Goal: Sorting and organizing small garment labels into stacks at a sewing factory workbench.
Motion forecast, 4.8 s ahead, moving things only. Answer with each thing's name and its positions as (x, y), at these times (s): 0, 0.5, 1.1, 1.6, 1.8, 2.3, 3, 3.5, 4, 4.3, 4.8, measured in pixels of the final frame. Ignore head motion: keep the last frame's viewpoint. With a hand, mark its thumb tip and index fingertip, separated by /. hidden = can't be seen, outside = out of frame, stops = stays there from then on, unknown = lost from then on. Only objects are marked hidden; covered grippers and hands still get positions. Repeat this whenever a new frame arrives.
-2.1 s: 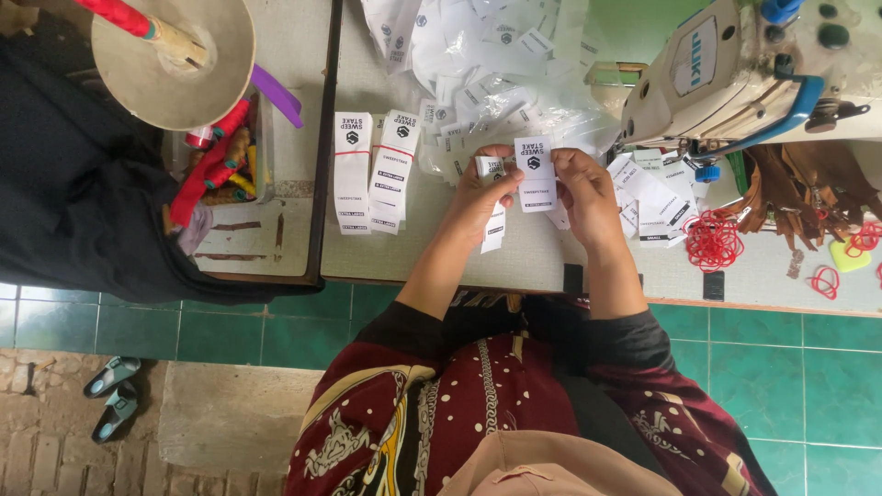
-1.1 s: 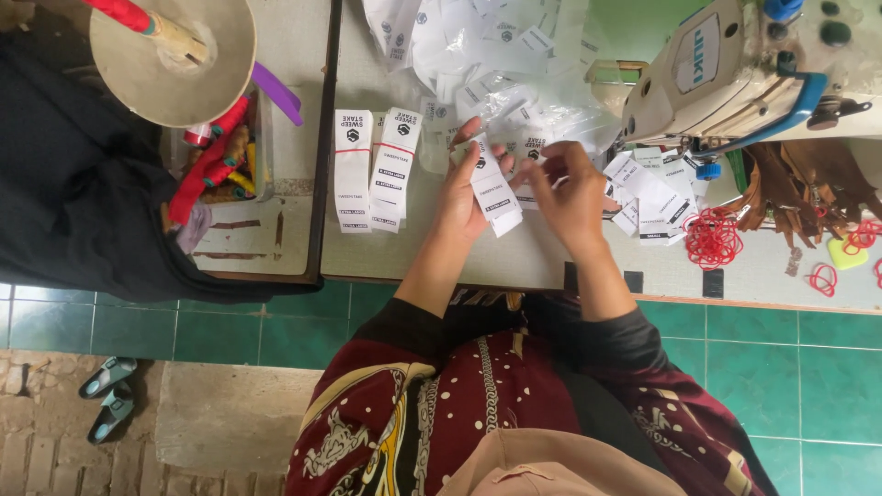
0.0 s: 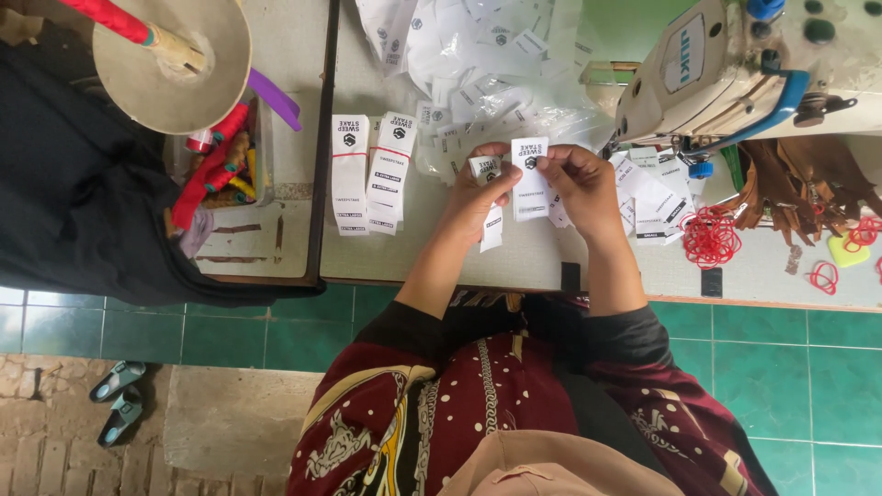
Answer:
white printed garment label: (531, 174) (517, 158) (512, 156) (508, 158) (516, 161) (483, 182) hidden hidden hidden hidden hidden
left hand: (518, 171)/(506, 150) (510, 163)/(493, 146) (509, 161)/(492, 145) (509, 161)/(494, 147) (501, 154)/(492, 145) (467, 142)/(467, 124) (460, 144)/(456, 122) (459, 142)/(473, 135) (466, 145)/(479, 142) stops
right hand: (535, 160)/(537, 160) (531, 174)/(533, 162) (523, 180)/(519, 168) (513, 183)/(521, 187) (528, 174)/(535, 181) (477, 208)/(496, 177) (542, 185)/(550, 165) (535, 193)/(550, 169) (537, 184)/(548, 168) (526, 175)/(537, 155) (537, 166)/(537, 159)

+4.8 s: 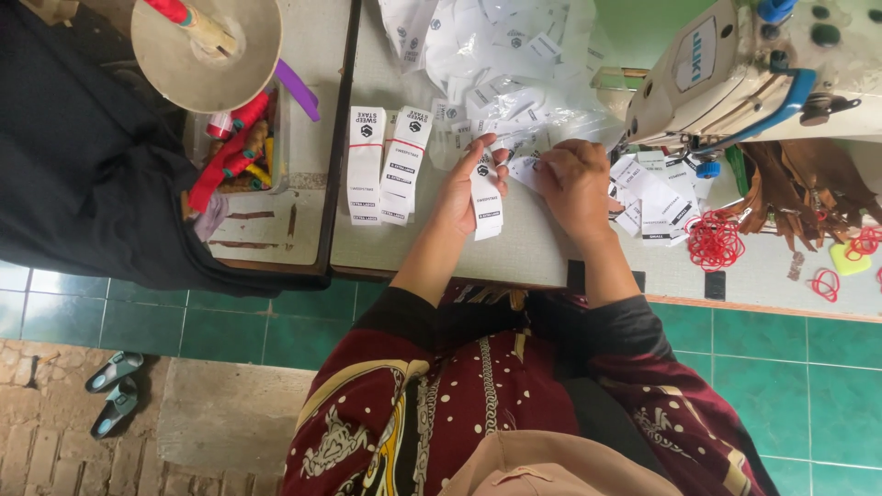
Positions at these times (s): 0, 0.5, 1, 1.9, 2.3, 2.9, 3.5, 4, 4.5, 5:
white printed garment label: (528, 169) (504, 147) (486, 174) hidden hidden hidden hidden hidden hidden hidden
white printed garment label: hidden hidden (556, 178) (536, 173) (489, 176) (484, 176) hidden hidden hidden hidden
white printed garment label: hidden hidden hidden hidden hidden (551, 176) (543, 172) (542, 171) (502, 169) (485, 177)
left hand: (482, 144)/(492, 139) (489, 145)/(496, 127) (485, 144)/(471, 123) (473, 142)/(479, 134) (461, 136)/(483, 130) (469, 134)/(470, 122) (453, 137)/(478, 137) (474, 142)/(486, 140) (460, 135)/(483, 127) (460, 136)/(471, 127)
right hand: (547, 163)/(547, 157) (493, 166)/(508, 154) (487, 212)/(496, 184) (547, 162)/(551, 155) (494, 161)/(501, 143) (483, 211)/(494, 181) (535, 177)/(544, 155) (536, 175)/(546, 156) (500, 164)/(511, 150) (479, 205)/(492, 178)

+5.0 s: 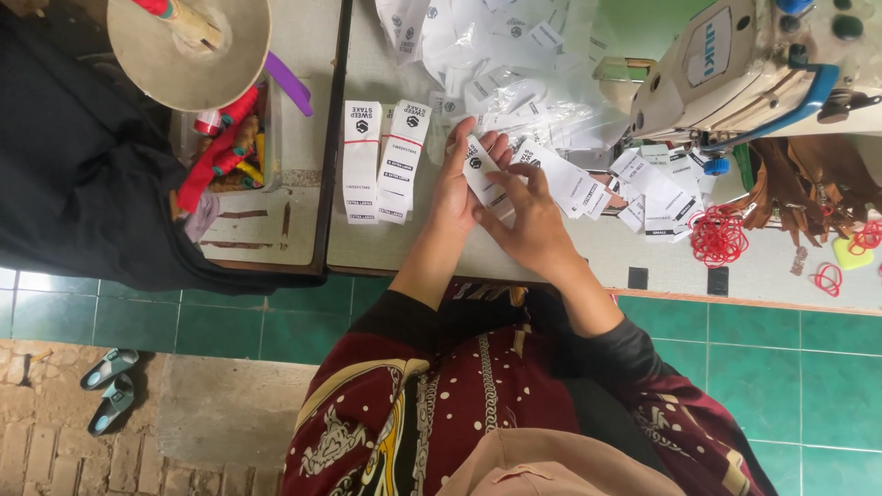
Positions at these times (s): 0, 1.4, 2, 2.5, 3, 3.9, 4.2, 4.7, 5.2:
stack of white garment labels: (487, 179) (489, 191) stops
white printed garment label: (557, 175) (540, 167) (538, 154) (536, 148) (531, 148) (500, 192) (498, 196) hidden hidden
left hand: (459, 133)/(470, 124) (483, 143)/(488, 130) (483, 143)/(488, 130) (487, 143)/(492, 131) (487, 142)/(492, 130) (489, 138)/(511, 139) (503, 146)/(514, 135) (508, 158)/(513, 142) (489, 140)/(507, 135)
right hand: (480, 206)/(493, 178) (543, 184)/(564, 160) (551, 148)/(574, 111) (536, 147)/(544, 114) (544, 139)/(536, 126) (510, 157)/(497, 158) (529, 140)/(517, 121) (544, 163)/(538, 137) (553, 158)/(550, 152)

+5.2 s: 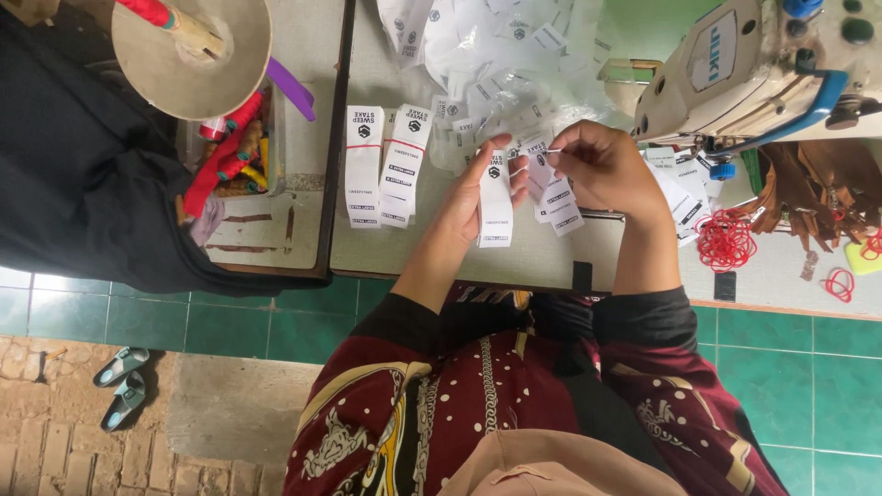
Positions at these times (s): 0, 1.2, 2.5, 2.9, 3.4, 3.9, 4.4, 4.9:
stack of white garment labels: (495, 200) (495, 204) (498, 206) (497, 209) (497, 207) (495, 212) (492, 195) (494, 181)
white printed garment label: (543, 163) (497, 193) hidden hidden hidden hidden hidden hidden
white printed garment label: hidden (547, 171) (498, 197) hidden hidden hidden hidden hidden
white printed garment label: hidden hidden (546, 173) (550, 181) (540, 177) (510, 210) (492, 194) hidden
left hand: (491, 144)/(509, 139) (497, 152)/(503, 149) (494, 147)/(506, 148) (499, 151)/(513, 151) (486, 144)/(507, 150) (483, 145)/(512, 151) (461, 137)/(492, 133) (466, 138)/(479, 125)
right hand: (555, 163)/(552, 157) (546, 160)/(540, 136) (554, 161)/(543, 140) (548, 168)/(542, 145) (549, 167)/(548, 156) (516, 173)/(510, 166) (490, 183)/(521, 132) (503, 198)/(505, 147)

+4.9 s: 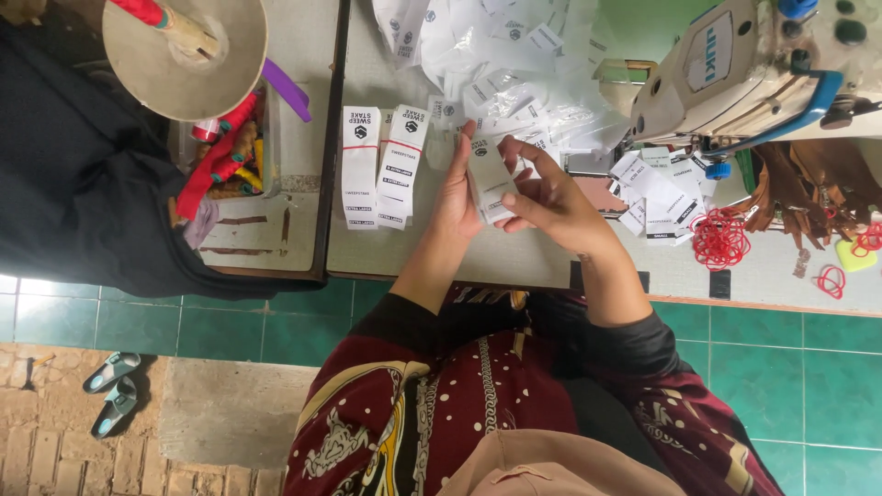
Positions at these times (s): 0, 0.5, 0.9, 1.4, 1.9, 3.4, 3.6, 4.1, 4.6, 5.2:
white printed garment label: hidden (540, 162) (540, 162) (540, 162) (540, 162) (539, 167) (490, 185) (485, 180) hidden hidden
left hand: (460, 137)/(473, 124) (471, 143)/(484, 123) (459, 136)/(470, 123) (461, 138)/(469, 128) (458, 138)/(472, 128) (477, 142)/(491, 128) (469, 139)/(492, 128) (461, 138)/(474, 129) (472, 141)/(473, 124) (474, 144)/(481, 132)
right hand: (498, 197)/(500, 146) (552, 159)/(561, 135) (501, 203)/(517, 152) (491, 230)/(485, 182) (496, 217)/(489, 186) (553, 148)/(553, 143) (511, 154)/(510, 146) (477, 224)/(496, 181) (492, 213)/(493, 187) (536, 163)/(552, 138)

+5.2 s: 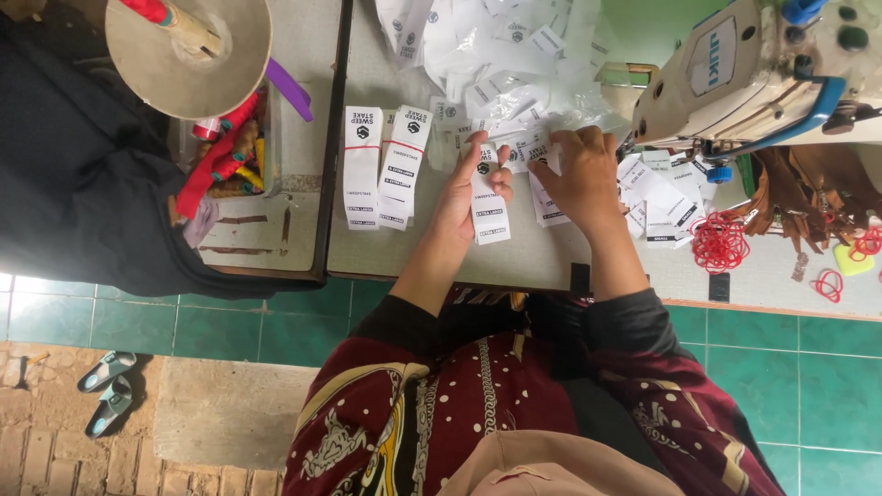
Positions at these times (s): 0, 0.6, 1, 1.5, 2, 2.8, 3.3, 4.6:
white printed garment label: (544, 172) (541, 173) (490, 181) (489, 191) hidden hidden hidden hidden
white printed garment label: hidden hidden hidden hidden hidden (548, 185) (550, 190) (525, 185)
left hand: (476, 145)/(483, 133) (461, 136)/(490, 131) (463, 135)/(493, 123) (465, 138)/(487, 131) (474, 145)/(485, 134) (481, 146)/(488, 138) (482, 146)/(489, 136) (511, 166)/(501, 146)
right hand: (537, 164)/(554, 140) (543, 155)/(546, 142) (495, 151)/(496, 138) (494, 229)/(482, 189) (504, 209)/(503, 172) (551, 178)/(550, 150) (551, 175)/(551, 155) (512, 171)/(516, 143)

